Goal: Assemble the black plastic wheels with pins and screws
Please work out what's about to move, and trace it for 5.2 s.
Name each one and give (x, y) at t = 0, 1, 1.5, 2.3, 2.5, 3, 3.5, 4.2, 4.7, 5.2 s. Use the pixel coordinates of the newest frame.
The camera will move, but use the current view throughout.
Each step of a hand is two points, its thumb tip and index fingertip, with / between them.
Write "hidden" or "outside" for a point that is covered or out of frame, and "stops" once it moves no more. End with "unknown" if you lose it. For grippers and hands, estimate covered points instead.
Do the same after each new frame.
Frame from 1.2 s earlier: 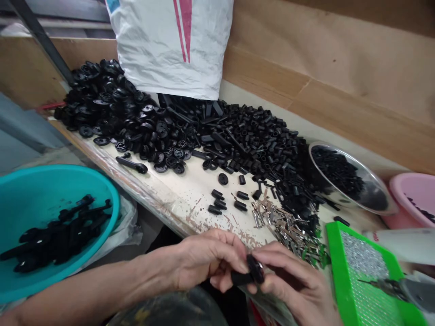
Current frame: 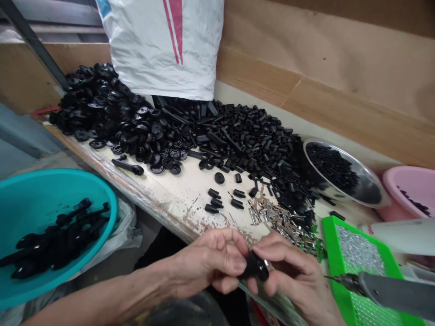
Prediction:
black plastic wheel holder arm: (249, 268) (246, 251) (246, 271) (258, 262) (257, 251) (260, 277) outside outside (247, 319) outside
black plastic wheel with pin: (260, 266) (254, 252) (257, 267) (266, 257) (265, 250) (271, 275) outside (261, 325) (266, 313) outside
left hand: (251, 267)/(246, 254) (253, 264)/(243, 249) (249, 269)/(249, 275) (260, 260)/(258, 262) (262, 259)/(259, 252) (264, 274)/(256, 291) outside (244, 324)/outside (255, 318)/outside outside
right hand: (263, 280)/(257, 253) (257, 263)/(252, 241) (263, 279)/(250, 252) (268, 266)/(259, 246) (269, 258)/(262, 243) (279, 286)/(261, 254) outside/(285, 313) outside/(261, 319) outside/(259, 299) outside/(257, 315)

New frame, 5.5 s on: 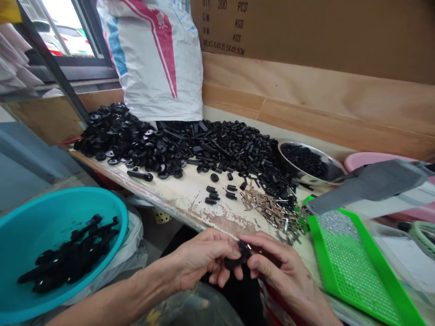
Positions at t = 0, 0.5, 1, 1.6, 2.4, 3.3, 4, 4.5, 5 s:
black plastic wheel holder arm: (233, 262) (234, 253) (238, 247) (234, 250) (238, 238) (231, 226) (234, 227) (235, 230) (237, 226)
black plastic wheel with pin: (245, 251) (244, 246) (247, 238) (241, 245) (244, 236) (236, 225) (240, 223) stops
left hand: (240, 253)/(245, 266) (236, 247)/(242, 254) (241, 238)/(251, 250) (239, 245)/(241, 253) (239, 233)/(239, 232) (233, 223)/(240, 222) (233, 223)/(238, 229) (236, 222)/(238, 230) (240, 222)/(238, 225)
right hand: (248, 255)/(237, 241) (245, 254)/(239, 237) (250, 241)/(245, 227) (241, 252)/(236, 235) (242, 245)/(240, 228) (244, 227)/(241, 234) (242, 230)/(242, 223) (247, 233)/(241, 220) (245, 229)/(241, 212)

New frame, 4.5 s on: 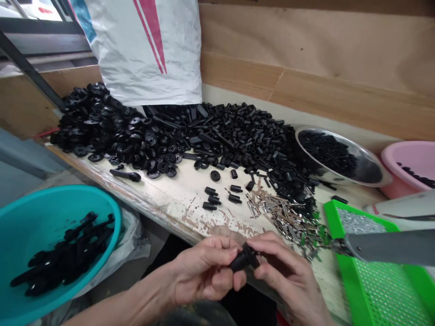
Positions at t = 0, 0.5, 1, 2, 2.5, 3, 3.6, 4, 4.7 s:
black plastic wheel holder arm: (239, 262) (242, 252) (236, 255) (240, 252) (242, 252) (232, 233) (247, 256) (255, 252) (242, 234)
black plastic wheel with pin: (251, 255) (249, 249) (248, 249) (248, 251) (249, 248) (267, 235) (260, 244) (273, 239) (276, 238)
left hand: (241, 251)/(243, 259) (246, 250)/(243, 251) (236, 237)/(246, 262) (245, 256)/(247, 258) (247, 252)/(242, 251) (236, 232)/(243, 228) (249, 240)/(248, 253) (254, 251)/(263, 258) (245, 235)/(250, 230)
right hand: (256, 268)/(247, 248) (253, 256)/(247, 233) (253, 260)/(250, 247) (251, 259)/(248, 248) (250, 256)/(246, 238) (271, 238)/(269, 231) (274, 242)/(268, 238) (282, 243)/(274, 235) (280, 254)/(277, 252)

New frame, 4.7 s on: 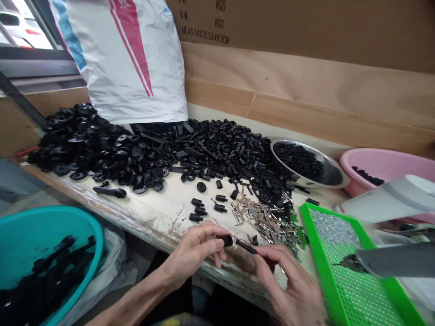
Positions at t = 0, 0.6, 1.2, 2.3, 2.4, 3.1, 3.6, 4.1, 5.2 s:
black plastic wheel holder arm: (225, 241) (224, 252) (227, 257) (226, 256) (225, 257) (223, 250) (224, 253) (224, 256) (224, 257)
thin black rod: (247, 247) (236, 253) (237, 258) hidden hidden hidden hidden hidden hidden
left hand: (227, 242)/(232, 237) (225, 257)/(234, 252) (225, 259)/(241, 260) (223, 257)/(235, 254) (223, 257)/(235, 256) (219, 252)/(234, 252) (220, 252)/(233, 250) (224, 262)/(241, 256) (216, 254)/(232, 263)
right hand: (258, 257)/(255, 255) (239, 256)/(234, 258) (241, 258)/(239, 266) (236, 257)/(231, 266) (236, 260)/(229, 264) (235, 253)/(229, 264) (236, 254)/(229, 269) (238, 262)/(228, 265) unknown

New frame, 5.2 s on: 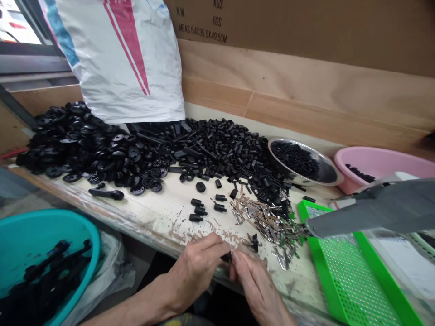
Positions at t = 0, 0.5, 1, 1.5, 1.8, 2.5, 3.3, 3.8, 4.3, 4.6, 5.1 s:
black plastic wheel holder arm: (226, 257) (222, 255) (224, 259) (223, 256) (226, 259) (220, 239) (230, 247) (227, 248) (226, 246) (229, 237) (231, 229)
left hand: (218, 254)/(234, 263) (216, 255)/(236, 257) (216, 256)/(232, 262) (219, 257)/(234, 258) (222, 261)/(233, 263) (224, 245)/(223, 237) (232, 256)/(241, 247) (230, 256)/(241, 247) (229, 251)/(238, 244) (234, 247)/(235, 234) (239, 237)/(236, 227)

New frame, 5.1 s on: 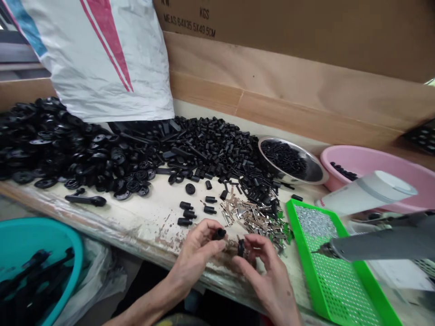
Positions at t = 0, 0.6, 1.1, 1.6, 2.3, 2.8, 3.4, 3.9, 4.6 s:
black plastic wheel holder arm: (219, 235) (211, 233) (207, 232) (208, 233) (202, 238) (195, 242) (195, 258) (196, 258) (202, 264)
black plastic wheel with pin: (241, 247) (229, 241) (226, 237) (231, 230) (217, 224) (200, 230) (202, 242) (213, 241) (216, 246)
left hand: (226, 242)/(223, 231) (219, 240)/(212, 225) (217, 239)/(212, 227) (213, 241)/(213, 227) (208, 248)/(207, 230) (203, 251)/(200, 236) (196, 255)/(202, 244) (198, 251)/(208, 249) (205, 257)/(210, 253)
right hand: (238, 253)/(245, 238) (234, 252)/(230, 234) (229, 251)/(226, 236) (236, 242)/(233, 228) (223, 234)/(215, 221) (208, 239)/(198, 225) (210, 249)/(198, 239) (220, 250)/(208, 240) (223, 254)/(212, 239)

